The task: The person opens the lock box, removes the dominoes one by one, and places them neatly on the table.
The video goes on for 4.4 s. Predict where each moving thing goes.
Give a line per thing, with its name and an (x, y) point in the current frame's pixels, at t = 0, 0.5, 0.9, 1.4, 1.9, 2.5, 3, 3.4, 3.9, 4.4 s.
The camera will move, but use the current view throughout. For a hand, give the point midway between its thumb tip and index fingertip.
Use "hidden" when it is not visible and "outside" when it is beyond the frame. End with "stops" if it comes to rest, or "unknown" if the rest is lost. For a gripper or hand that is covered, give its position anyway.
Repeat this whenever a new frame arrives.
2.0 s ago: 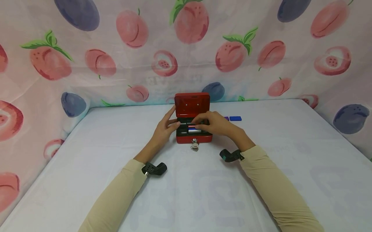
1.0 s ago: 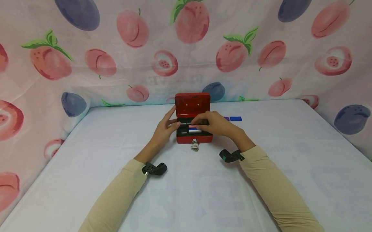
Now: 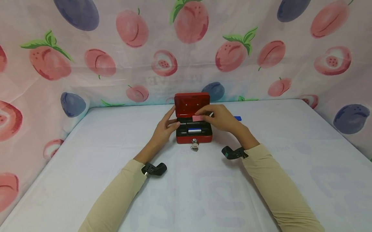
pink domino: (198, 118) (209, 110) (221, 105) (227, 106) (232, 111) (238, 118) (237, 124) stops
right hand: (199, 116) (210, 109) (221, 104) (228, 105) (233, 110) (239, 116) (238, 122) stops

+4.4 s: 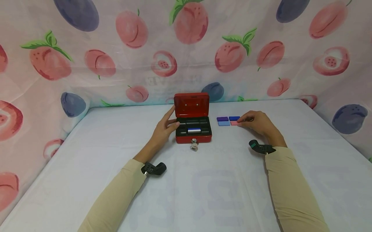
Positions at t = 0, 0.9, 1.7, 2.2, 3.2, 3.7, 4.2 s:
right hand: (239, 123) (239, 123) (239, 123) (240, 119) (221, 112) (209, 116) (201, 123)

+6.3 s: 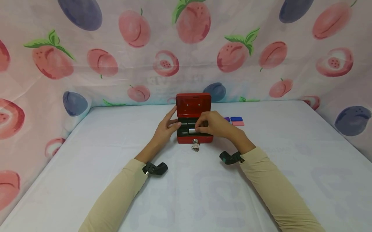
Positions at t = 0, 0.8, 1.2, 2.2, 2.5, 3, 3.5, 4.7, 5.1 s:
white domino: (195, 130) (198, 126) (199, 125) (199, 125) (199, 125) (201, 123) (207, 117) (227, 121) (228, 127)
right hand: (197, 130) (200, 125) (201, 125) (200, 125) (201, 125) (203, 123) (210, 117) (231, 121) (231, 125)

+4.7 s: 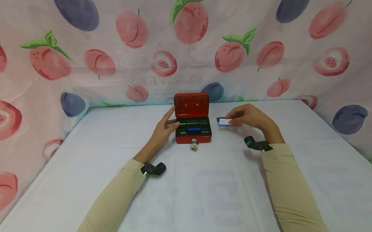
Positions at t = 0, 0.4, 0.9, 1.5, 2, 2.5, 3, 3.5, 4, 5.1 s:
right hand: (229, 120) (230, 125) (228, 127) stops

